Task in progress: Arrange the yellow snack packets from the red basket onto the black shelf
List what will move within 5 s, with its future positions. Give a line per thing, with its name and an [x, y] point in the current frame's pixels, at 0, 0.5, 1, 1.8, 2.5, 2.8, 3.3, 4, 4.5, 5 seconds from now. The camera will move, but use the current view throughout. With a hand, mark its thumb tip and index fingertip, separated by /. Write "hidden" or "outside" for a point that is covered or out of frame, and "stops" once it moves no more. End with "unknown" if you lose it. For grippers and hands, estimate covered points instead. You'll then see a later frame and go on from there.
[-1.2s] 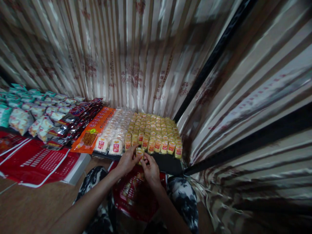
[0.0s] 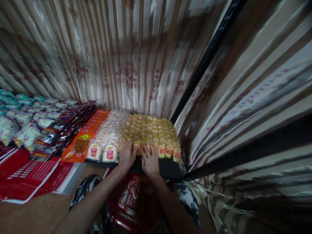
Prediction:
left hand: [136, 147]/[135, 140] [138, 142]/[137, 136] [133, 146]/[137, 139] [136, 156]/[138, 145] [139, 158]/[139, 147] [139, 157]/[138, 145] [139, 157]/[138, 145] [128, 167]/[132, 155] [126, 165]/[129, 153] [125, 164]/[126, 153]

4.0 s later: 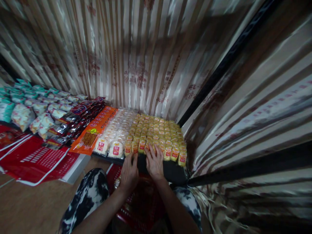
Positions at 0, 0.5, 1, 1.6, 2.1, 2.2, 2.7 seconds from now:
left hand: [133, 165]/[137, 154] [131, 163]/[135, 151] [129, 162]/[132, 151] [133, 158]/[131, 147] [131, 154]/[133, 148] stops

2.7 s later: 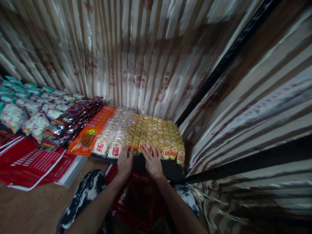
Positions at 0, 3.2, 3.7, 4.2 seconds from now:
left hand: [131, 155]/[133, 148] [118, 188]/[116, 181] [125, 187]/[122, 183] unknown

